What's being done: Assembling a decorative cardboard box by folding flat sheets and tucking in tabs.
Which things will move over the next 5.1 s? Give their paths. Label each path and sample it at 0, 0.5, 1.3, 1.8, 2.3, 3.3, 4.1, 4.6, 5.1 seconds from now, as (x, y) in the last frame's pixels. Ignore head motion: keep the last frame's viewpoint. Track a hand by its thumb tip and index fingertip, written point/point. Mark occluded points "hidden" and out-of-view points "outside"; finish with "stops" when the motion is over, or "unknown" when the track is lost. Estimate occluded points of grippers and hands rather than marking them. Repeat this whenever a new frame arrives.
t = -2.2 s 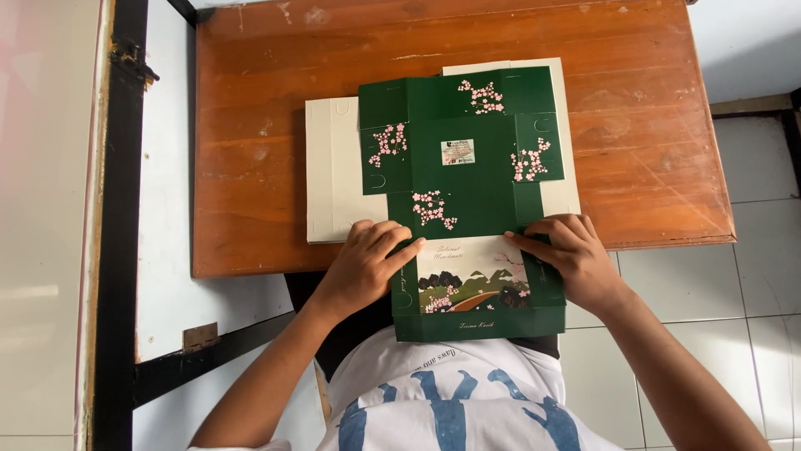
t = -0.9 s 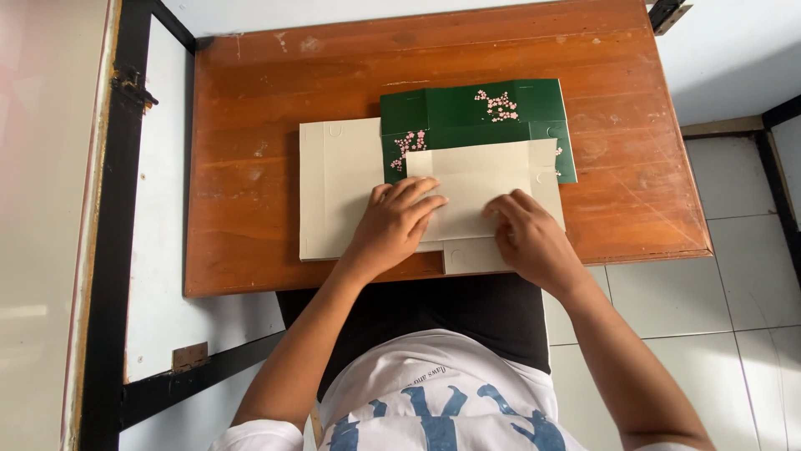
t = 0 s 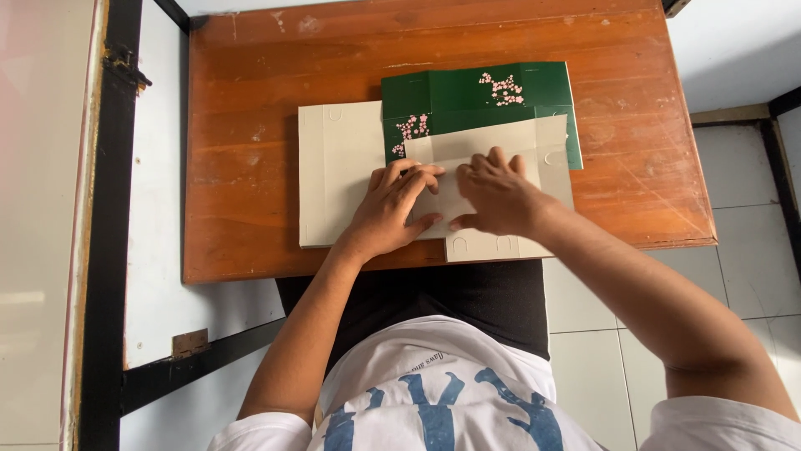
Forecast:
green floral cardboard box blank with beige interior: (481, 153) (479, 156) (489, 82) (446, 177) (450, 176) (442, 163) (443, 171) (432, 184) (430, 194)
left hand: (437, 221)/(434, 198) (440, 219)/(435, 195) (405, 149)/(403, 150) (396, 238)/(383, 280) (456, 268)/(472, 255) (482, 222)/(489, 219) (493, 231)/(512, 230) (488, 247)/(507, 245) (495, 254)/(505, 254)
right hand: (456, 227)/(471, 197) (539, 224)/(568, 193) (713, 199)/outside (563, 222)/(604, 176) (532, 287)/(521, 262) (508, 267)/(517, 228) (513, 242)/(516, 251) (516, 252)/(516, 271) (515, 268)/(515, 279)

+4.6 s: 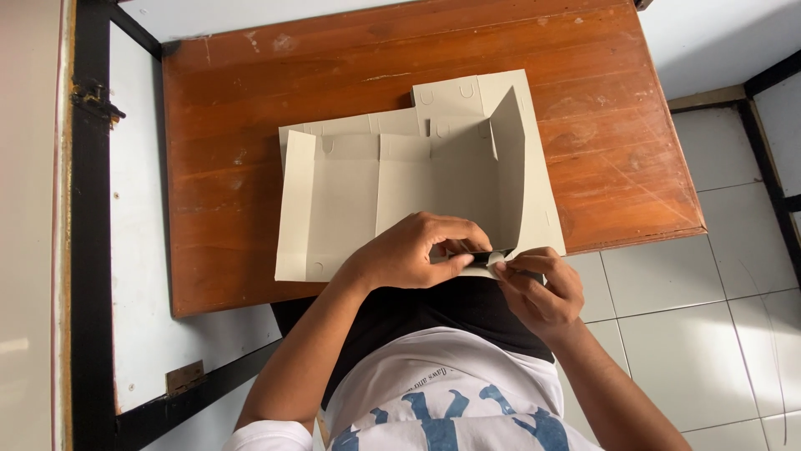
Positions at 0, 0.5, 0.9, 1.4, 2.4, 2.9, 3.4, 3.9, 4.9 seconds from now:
green floral cardboard box blank with beige interior: (411, 198) (409, 208) (412, 219) (417, 220) (422, 234) (422, 236) (423, 241) (426, 246) (406, 244)
left hand: (471, 257)/(490, 255) (479, 264)/(488, 263) (484, 271)/(493, 271) (492, 268)/(510, 270) (496, 277)/(505, 277) (494, 280)/(501, 281) (501, 285)/(511, 285) (511, 290)/(516, 293) (499, 275)/(503, 284)
right hand: (500, 259)/(502, 278) (500, 275)/(501, 287) (504, 286)/(503, 296) (517, 281)/(502, 289) (523, 285)/(512, 292) (520, 297)/(511, 299) (517, 295)/(516, 304) (533, 293)/(527, 293) (511, 288)/(511, 300)

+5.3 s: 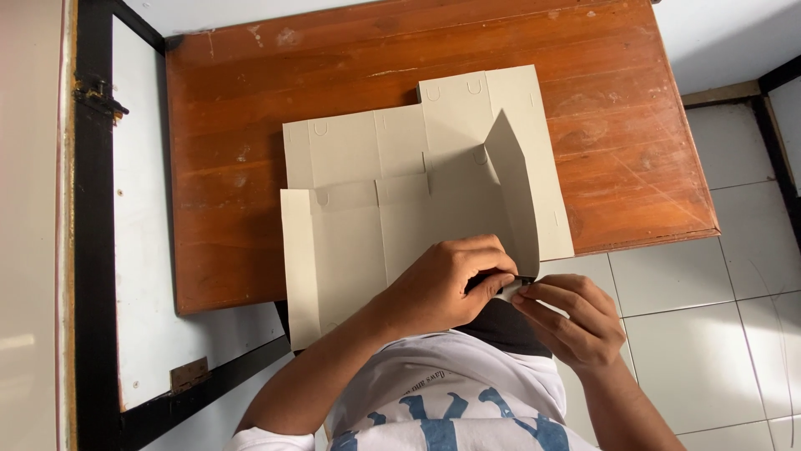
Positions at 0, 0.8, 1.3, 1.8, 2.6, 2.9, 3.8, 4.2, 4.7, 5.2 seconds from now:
green floral cardboard box blank with beige interior: (413, 244) (404, 250) (399, 246) (395, 246) (397, 240) (396, 239) (397, 242) stops
left hand: (510, 278)/(514, 286) (509, 300)/(518, 285) (501, 277)/(497, 289) (495, 296)/(504, 283) (449, 191)/(445, 148) (438, 193)/(451, 136) (445, 177)/(470, 167) (474, 178)/(480, 182) (469, 162)/(464, 182) (474, 161)/(484, 174)
right hand: (520, 294)/(519, 307) (524, 284)/(519, 292) (515, 282)/(511, 294) (517, 281)/(535, 260) (504, 174)/(498, 167) (510, 177)/(495, 173) (499, 180)/(487, 184) (499, 181)/(500, 185) (498, 183)/(495, 186) (494, 186)/(494, 183)

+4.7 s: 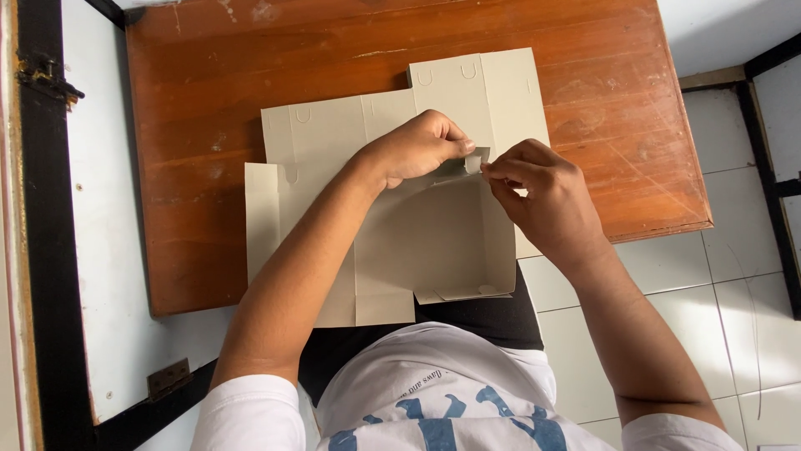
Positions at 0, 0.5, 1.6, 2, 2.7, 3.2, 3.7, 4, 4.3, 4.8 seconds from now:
green floral cardboard box blank with beige interior: (388, 241) (383, 239) (372, 244) (376, 242) (386, 238) (383, 238) (386, 236) (385, 236) (384, 233) (391, 241)
left hand: (463, 150)/(458, 171) (469, 149)/(479, 164) (474, 172)/(475, 186) (469, 163)/(472, 177) (484, 179)/(485, 167) (485, 172)/(483, 168) (496, 173)/(484, 176) (491, 184)/(474, 192) (486, 176)/(470, 190) (459, 168)/(472, 168)
right hand: (494, 172)/(491, 176) (490, 176)/(490, 172) (490, 184)/(490, 178) (483, 176)/(489, 170) (490, 178)/(497, 171) (494, 174)/(498, 169) (494, 167)/(496, 166) (492, 170)/(502, 169) (492, 165)/(508, 165) (499, 172)/(498, 175)

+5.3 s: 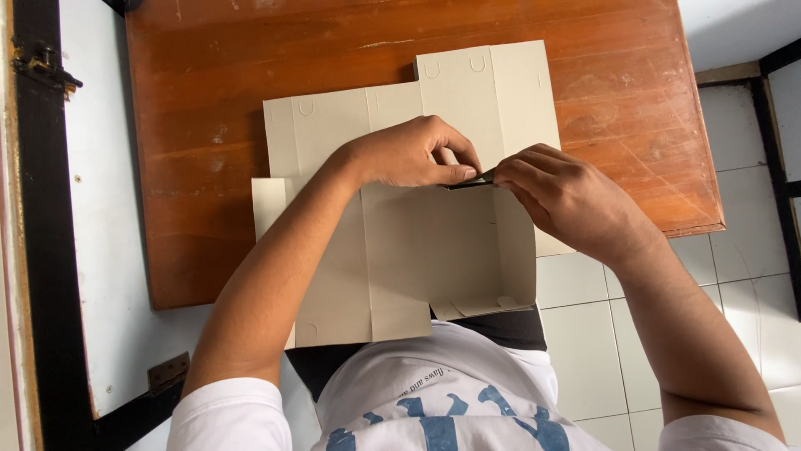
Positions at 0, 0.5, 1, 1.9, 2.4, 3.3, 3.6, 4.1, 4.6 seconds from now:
green floral cardboard box blank with beige interior: (398, 258) (394, 256) (390, 258) (392, 272) (395, 267) (391, 270) (392, 270) (388, 270) (392, 279)
left hand: (470, 175)/(484, 175) (484, 167)/(484, 177) (490, 161)/(483, 176) (493, 186)/(493, 192) (505, 195)/(501, 191) (493, 196)/(494, 197) (494, 205)/(492, 199) (500, 204)/(487, 211) (477, 205)/(470, 219)
right hand: (505, 183)/(500, 185) (501, 184)/(499, 183) (498, 187)/(491, 179) (500, 202)/(498, 196) (504, 207)/(509, 193) (502, 215)/(502, 223) (503, 212)/(505, 209) (503, 210)/(516, 206) (502, 202)/(516, 199)

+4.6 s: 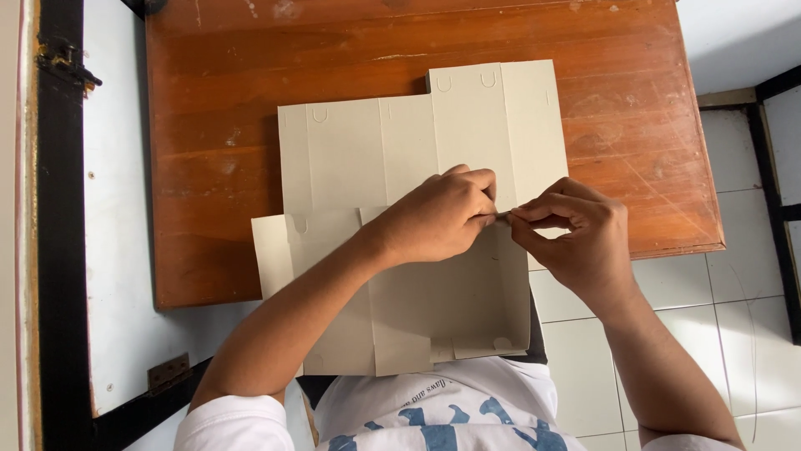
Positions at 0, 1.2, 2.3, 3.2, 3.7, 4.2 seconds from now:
left hand: (486, 218)/(478, 232) (496, 228)/(485, 221) (447, 187)/(454, 190) (411, 226)/(431, 212) (411, 230)/(423, 215) (411, 223)/(426, 202)
right hand: (511, 217)/(525, 215) (503, 225)/(506, 223) (512, 233)/(503, 234) (558, 221)/(561, 159) (548, 212)/(547, 200) (547, 215)/(570, 177)

